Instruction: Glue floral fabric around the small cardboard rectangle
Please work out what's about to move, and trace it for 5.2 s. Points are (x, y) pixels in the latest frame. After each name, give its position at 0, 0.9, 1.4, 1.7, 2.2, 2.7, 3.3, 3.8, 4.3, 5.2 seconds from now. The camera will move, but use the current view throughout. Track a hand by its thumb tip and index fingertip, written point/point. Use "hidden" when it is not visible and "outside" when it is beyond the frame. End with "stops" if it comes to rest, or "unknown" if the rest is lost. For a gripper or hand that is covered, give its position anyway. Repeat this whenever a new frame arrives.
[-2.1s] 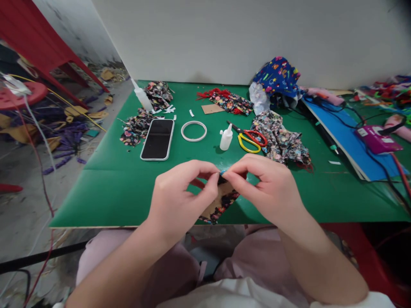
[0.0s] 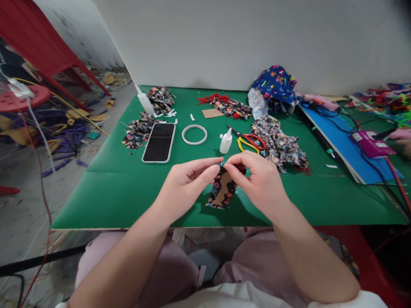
floral fabric-covered cardboard rectangle: (225, 186) (217, 182) (228, 188) (229, 188) (233, 188) (226, 177) (224, 181) (222, 182) (212, 164) (221, 170)
left hand: (221, 171)/(224, 160) (205, 156)/(207, 158) (217, 169)/(217, 175) (212, 161)/(218, 177) (217, 169)/(220, 182) (207, 158)/(212, 171) (209, 160)/(208, 172) (208, 159)/(203, 179) (186, 144)/(193, 165) (198, 158)/(203, 178)
right hand: (227, 166)/(226, 170) (222, 166)/(226, 176) (222, 171)/(229, 181) (223, 171)/(230, 181) (223, 171)/(230, 181) (225, 171)/(226, 180) (220, 173)/(223, 184) (218, 176)/(222, 185) (255, 142)/(233, 160) (246, 150)/(247, 172)

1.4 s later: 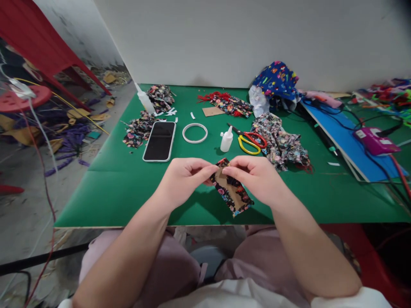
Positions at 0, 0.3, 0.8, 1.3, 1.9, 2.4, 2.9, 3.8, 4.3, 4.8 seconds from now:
floral fabric-covered cardboard rectangle: (229, 187) (230, 186) (234, 186) (227, 176) (225, 180) (223, 180) (213, 163) (222, 169) (227, 168) (227, 171)
left hand: (218, 167)/(218, 174) (213, 159)/(218, 175) (218, 168)/(221, 180) (207, 156)/(212, 169) (210, 158)/(209, 170) (209, 157)/(204, 177) (186, 142)/(194, 163) (199, 156)/(203, 177) (203, 156)/(214, 179) (197, 152)/(221, 174)
right hand: (223, 169)/(230, 179) (224, 169)/(230, 179) (224, 170)/(231, 180) (226, 169)/(226, 178) (221, 171)/(224, 182) (219, 174)/(223, 183) (256, 140)/(233, 159) (247, 148)/(248, 170) (248, 141)/(255, 166) (247, 141)/(259, 164)

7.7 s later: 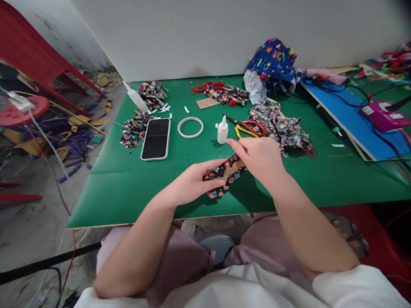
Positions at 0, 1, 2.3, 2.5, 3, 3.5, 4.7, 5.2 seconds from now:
floral fabric-covered cardboard rectangle: (225, 175) (224, 175) (221, 166) (219, 167) (212, 151) (200, 146) (198, 147) (195, 146)
left hand: (228, 183)/(230, 160) (230, 181)/(230, 164) (219, 166)/(221, 178) (221, 167)/(220, 179) (209, 152)/(218, 155) (193, 150)/(212, 157) (195, 154)/(206, 171) (192, 153)/(206, 164)
right hand: (228, 141)/(241, 154) (226, 142)/(239, 155) (234, 137)/(249, 158) (230, 139)/(247, 158) (231, 139)/(234, 163) (218, 153)/(220, 154) (211, 169)/(206, 170) (212, 168)/(206, 166)

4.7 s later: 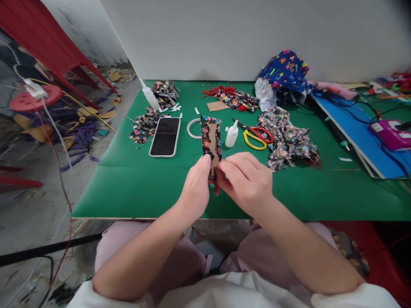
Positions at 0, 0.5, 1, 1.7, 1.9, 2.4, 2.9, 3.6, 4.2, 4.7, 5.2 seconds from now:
floral fabric-covered cardboard rectangle: (211, 148) (209, 147) (216, 147) (217, 149) (219, 150) (224, 153) (225, 155) (207, 144) (211, 147) (214, 148) (215, 149)
left hand: (208, 155)/(217, 173) (206, 153)/(218, 166) (218, 157)/(215, 179) (214, 156)/(219, 175) (213, 153)/(222, 174) (223, 157)/(230, 171) (238, 179)/(231, 179) (215, 153)/(220, 150) (219, 156)/(219, 162) (220, 157)/(223, 159) (222, 159)/(221, 167)
right hand: (222, 171)/(218, 171) (224, 170)/(218, 168) (226, 172)/(223, 174) (229, 172)/(228, 171) (231, 170)/(235, 167) (239, 163)/(245, 156) (250, 153)/(260, 142) (247, 148)/(259, 142) (256, 139)/(252, 136) (254, 151)/(259, 142) (258, 161)/(257, 152)

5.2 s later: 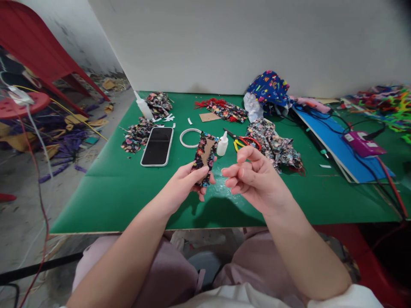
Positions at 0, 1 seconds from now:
right hand: (241, 171)/(241, 163) (252, 161)/(248, 162)

